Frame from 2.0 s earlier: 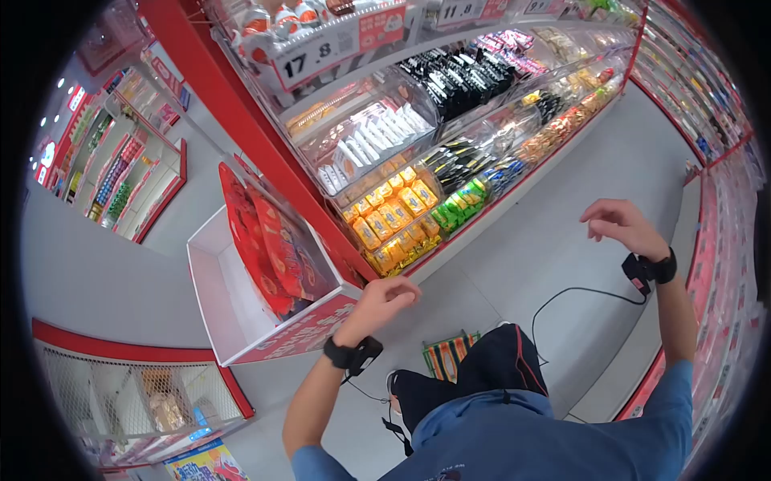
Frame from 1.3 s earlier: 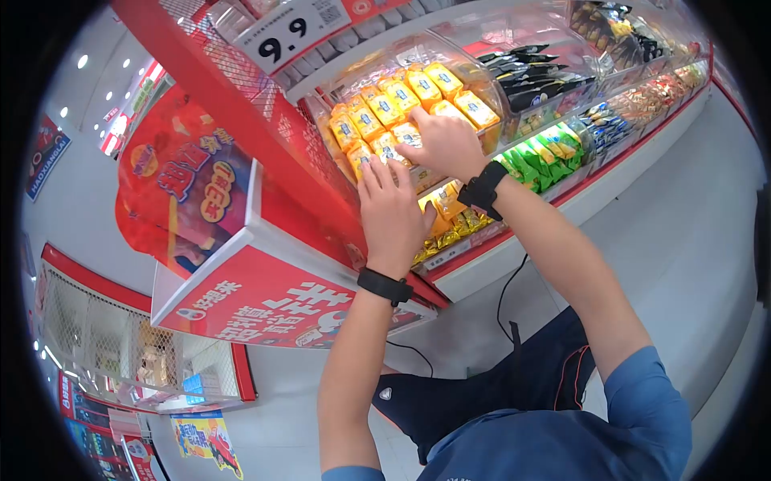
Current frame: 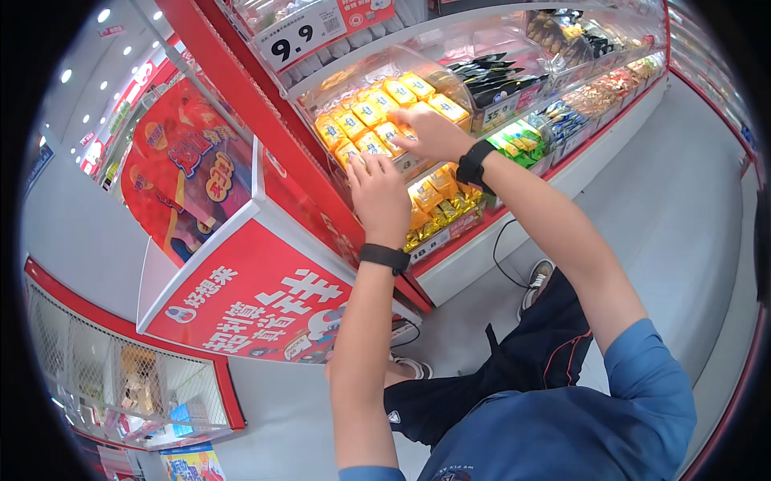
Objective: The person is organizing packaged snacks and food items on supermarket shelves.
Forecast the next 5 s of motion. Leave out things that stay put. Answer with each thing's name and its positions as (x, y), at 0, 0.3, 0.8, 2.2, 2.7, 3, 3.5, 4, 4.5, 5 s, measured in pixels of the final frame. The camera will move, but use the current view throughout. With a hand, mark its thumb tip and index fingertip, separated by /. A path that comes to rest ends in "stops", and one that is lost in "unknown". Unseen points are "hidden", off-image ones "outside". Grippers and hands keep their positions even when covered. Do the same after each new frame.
orange snack packet: hidden hidden hidden hidden (436, 196) (436, 192) (448, 215) (442, 232) (454, 219) (424, 113)
left hand: (389, 180)/(375, 155) (394, 184)/(381, 153) (400, 190)/(385, 153) (420, 250)/(421, 241) (416, 240)/(432, 237) (415, 246)/(426, 243) (432, 229)/(433, 212) (421, 234)/(420, 214) (463, 241)/(439, 224) (429, 227)/(408, 206)
right hand: (394, 134)/(395, 113) (443, 187)/(446, 186) (425, 219)/(439, 215) (428, 214)/(434, 214) (426, 216)/(439, 207) (430, 211)/(434, 207) (479, 209)/(470, 209) (471, 240)/(457, 199) (469, 223)/(463, 196) (427, 120)/(435, 97)

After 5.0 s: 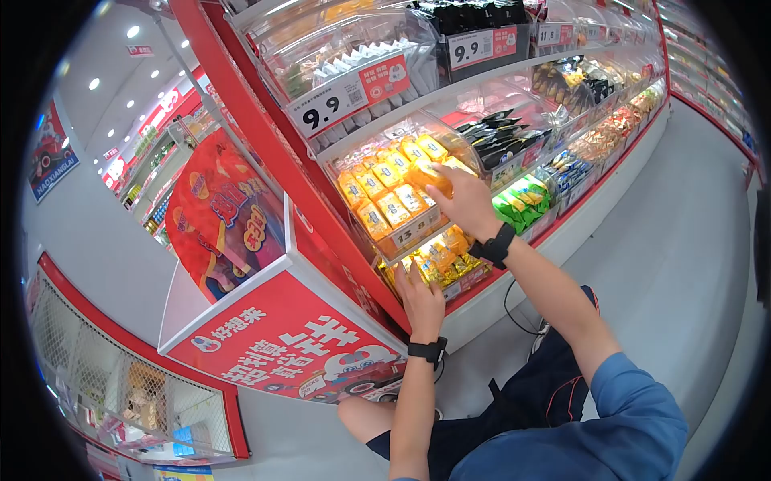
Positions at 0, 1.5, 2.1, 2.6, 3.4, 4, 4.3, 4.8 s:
orange snack packet: (428, 179) (461, 268) (380, 175) hidden hidden hidden hidden hidden
orange snack packet: hidden hidden hidden hidden hidden (440, 265) (473, 274) (508, 267)
left hand: (431, 282)/(413, 262) (480, 300)/(440, 266) (462, 281)/(442, 252) (455, 273)/(438, 249) (453, 272)/(437, 251) (442, 280)/(427, 262) (478, 308)/(467, 285) (480, 274)/(470, 242)
right hand: (430, 187)/(438, 165) (458, 295)/(462, 262) (370, 175)/(383, 172) (333, 171)/(337, 165) (348, 188)/(357, 179) (475, 243)/(470, 245) (474, 281)/(470, 264) (526, 267)/(504, 260)

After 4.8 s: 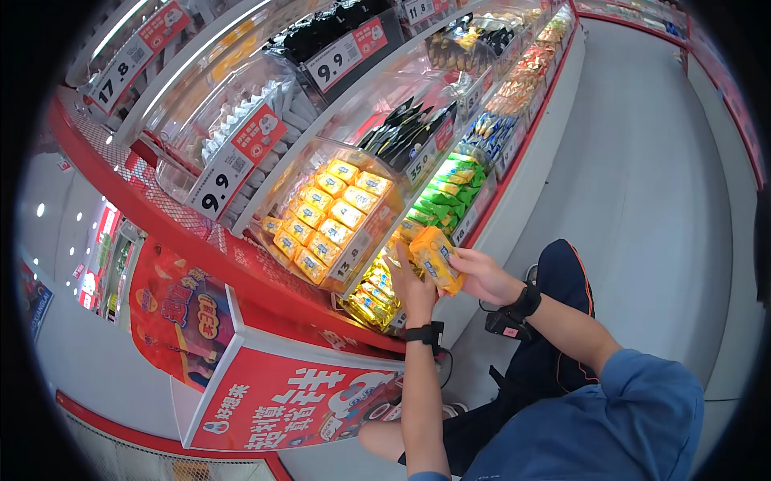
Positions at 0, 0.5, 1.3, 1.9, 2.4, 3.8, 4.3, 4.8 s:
orange snack packet: (436, 260) (491, 236) (461, 257) (393, 291) (418, 289) hidden hidden hidden
left hand: (425, 269)/(402, 243) (404, 259)/(393, 251) (438, 280)/(399, 237) (405, 312)/(400, 308) (428, 320)/(435, 308) (416, 341)/(409, 327) (416, 342)/(412, 333) (416, 335)/(413, 328)
right hand: (453, 254)/(430, 254) (506, 227)/(477, 230) (469, 260)/(446, 238) (432, 278)/(422, 268) (426, 294)/(421, 299) (281, 209)/(288, 199) (275, 223)/(284, 208) (282, 220)/(295, 209)

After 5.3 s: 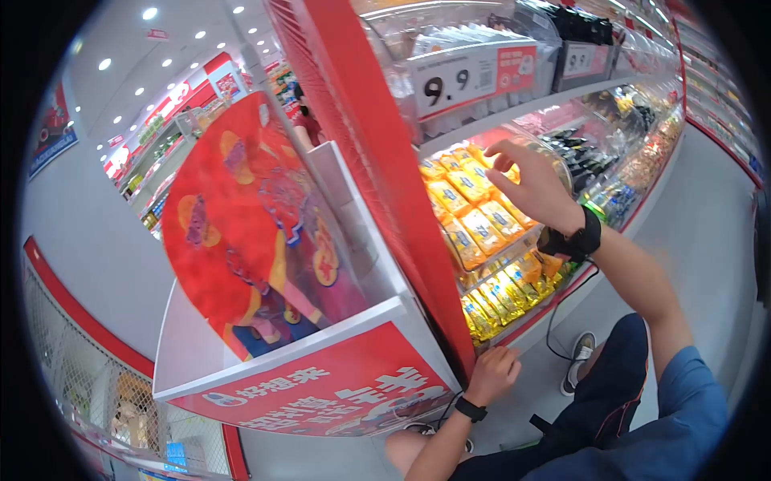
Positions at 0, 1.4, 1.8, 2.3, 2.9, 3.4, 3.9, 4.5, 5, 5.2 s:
orange snack packet: hidden (546, 276) (525, 332) (516, 338) (520, 339) (537, 231) hidden hidden hidden hidden
orange snack packet: hidden (534, 284) (511, 344) (490, 352) (493, 352) (509, 354) (525, 355) (512, 352) (503, 347) (502, 342)
left hand: (516, 360)/(516, 352) (517, 360)/(520, 352) (512, 350)/(515, 327) (491, 358)/(498, 330) (490, 355)/(498, 332) (510, 360)/(520, 342) (524, 359)/(533, 344) (513, 357)/(523, 339) (496, 351)/(518, 334) (498, 345)/(513, 323)
right hand: (491, 173)/(491, 158) (536, 298)/(555, 271) (517, 361)/(532, 328) (532, 357)/(533, 323) (526, 357)/(531, 328) (564, 224)/(540, 231) (448, 147)/(441, 136) (432, 166)/(444, 166) (521, 205)/(514, 185) (545, 330)/(541, 309)

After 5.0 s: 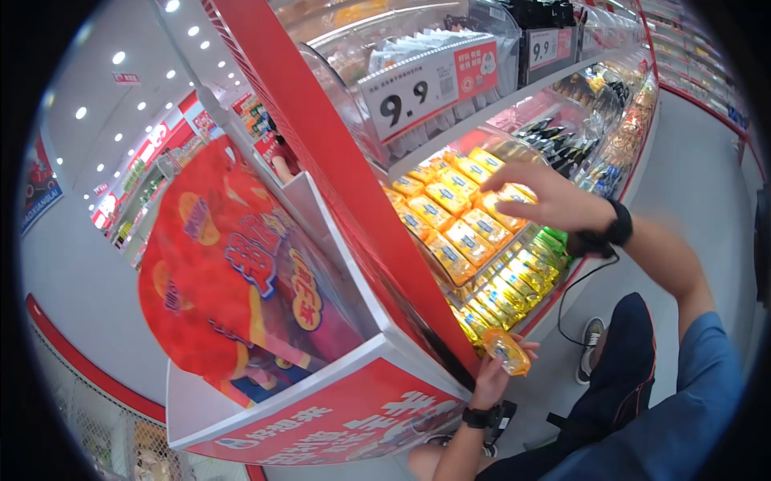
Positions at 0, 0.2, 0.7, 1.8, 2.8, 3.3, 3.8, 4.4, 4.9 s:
left hand: (498, 358)/(520, 337) (500, 352)/(513, 326) (502, 359)/(502, 329) (509, 360)/(498, 338) (526, 360)/(516, 338) (509, 363)/(503, 348) (510, 357)/(510, 350) (516, 341)/(510, 328) (524, 314)/(509, 294)
right hand: (500, 209)/(491, 190) (545, 331)/(538, 310) (515, 377)/(507, 334) (511, 365)/(513, 331) (417, 144)/(417, 125) (407, 167)/(415, 165) (413, 181)/(420, 165) (716, 184)/(697, 175) (611, 228)/(599, 243)

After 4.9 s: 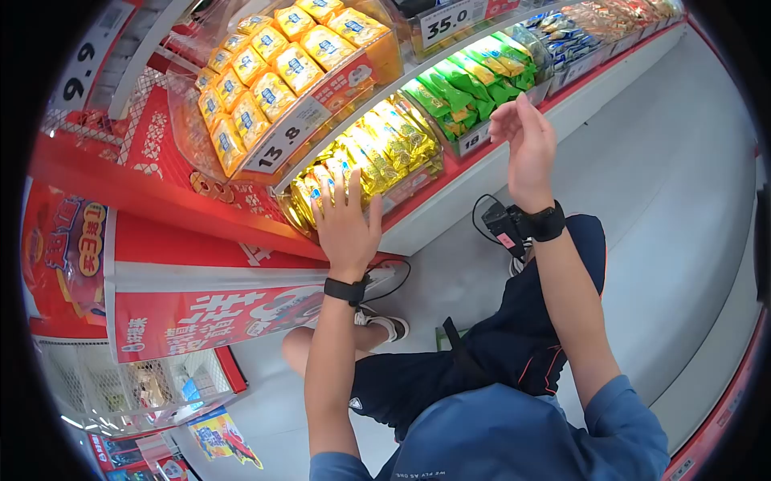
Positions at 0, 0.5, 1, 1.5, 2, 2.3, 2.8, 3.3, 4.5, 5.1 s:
left hand: (377, 197)/(356, 170) (378, 198)/(359, 170) (374, 199)/(354, 171) (333, 299)/(325, 277) (283, 368)/(281, 360) (298, 369)/(299, 361) (344, 418)/(350, 408) (434, 405)/(434, 406) outside outside
right hand: (525, 96)/(496, 113) (552, 98)/(523, 108) (549, 165)/(523, 175) (518, 247)/(494, 258) (551, 387)/(518, 389) (508, 367)/(478, 369) (576, 391)/(539, 392) (630, 403)/(585, 398) (156, 332)/(124, 356) (163, 369)/(137, 374)

